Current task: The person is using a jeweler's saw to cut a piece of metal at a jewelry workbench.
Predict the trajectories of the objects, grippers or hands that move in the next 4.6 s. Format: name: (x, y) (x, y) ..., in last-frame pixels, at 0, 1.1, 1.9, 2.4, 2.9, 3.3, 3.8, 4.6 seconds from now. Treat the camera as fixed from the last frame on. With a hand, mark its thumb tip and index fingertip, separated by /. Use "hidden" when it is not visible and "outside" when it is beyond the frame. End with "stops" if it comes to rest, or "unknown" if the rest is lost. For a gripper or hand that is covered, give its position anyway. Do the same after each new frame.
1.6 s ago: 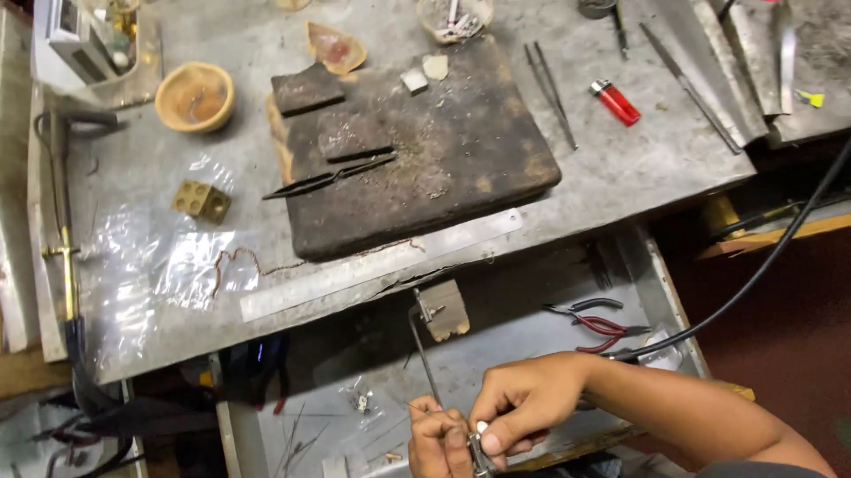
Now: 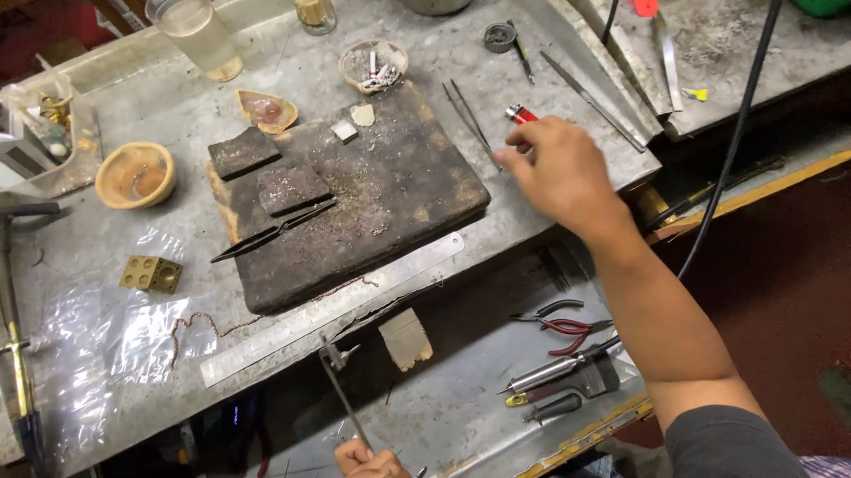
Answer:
jeweler's saw with wooden handle: (364, 441) (399, 422) (394, 421) (394, 423) (394, 421) (394, 422) (396, 424) (404, 423)
long steel tweezers: (472, 123) (509, 350) (464, 407) (461, 410) (476, 385) (468, 285) (413, 294) (544, 197)
left hand: (361, 462)/outside (402, 453)/(412, 460) (403, 447)/(413, 456) (404, 448)/(414, 457) (399, 448)/(409, 457) (397, 452)/(410, 458) (404, 453)/(414, 460) (412, 460)/(424, 465)
right hand: (495, 157)/(509, 152) (476, 353)/(483, 342) (448, 395)/(452, 378) (455, 396)/(461, 378) (459, 365)/(464, 357) (460, 270)/(473, 281) (401, 315)/(406, 317) (520, 194)/(519, 185)

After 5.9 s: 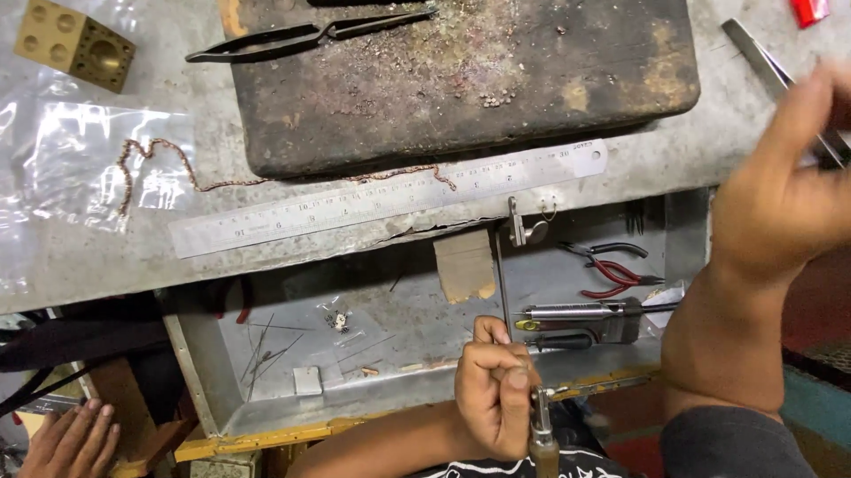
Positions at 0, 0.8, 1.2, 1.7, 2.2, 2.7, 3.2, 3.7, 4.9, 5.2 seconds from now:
thin saw blade: hidden (526, 326) (525, 333) (523, 334) (523, 332) (528, 311) (527, 308) (528, 306) (529, 313) (525, 314)
left hand: (519, 375)/(520, 374) (522, 354)/(515, 369) (527, 356)/(523, 376) (522, 361)/(519, 378) (520, 357)/(518, 377) (526, 354)/(531, 371) (530, 356)/(535, 372) (531, 350)/(529, 368) (547, 421)/(535, 375) (548, 419)/(529, 379)

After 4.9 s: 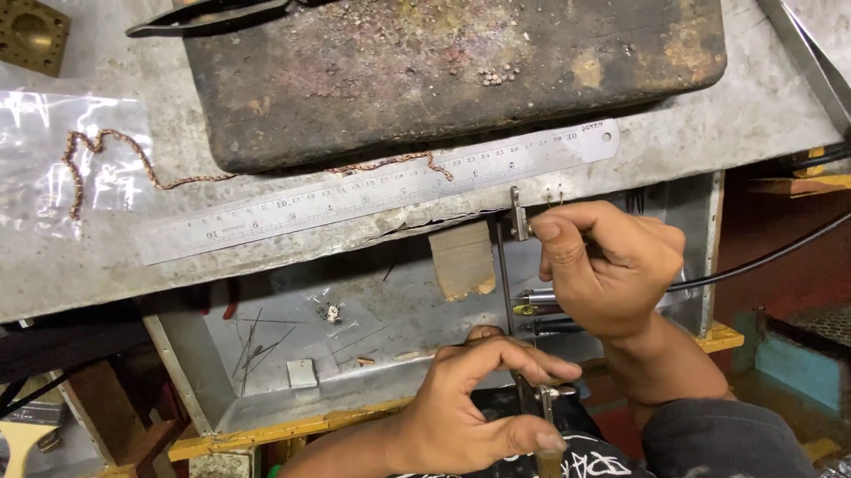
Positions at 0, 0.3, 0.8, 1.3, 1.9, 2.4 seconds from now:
left hand: (557, 433)/(542, 379) (557, 429)/(536, 383) (555, 423)/(534, 385) (557, 422)/(533, 383) (538, 354)/(538, 363) (554, 360)/(544, 364)
right hand: (547, 214)/(541, 224) (552, 217)/(534, 264) (537, 230)/(542, 210) (557, 218)/(547, 213) (577, 375)/(565, 378) (574, 390)/(577, 376)

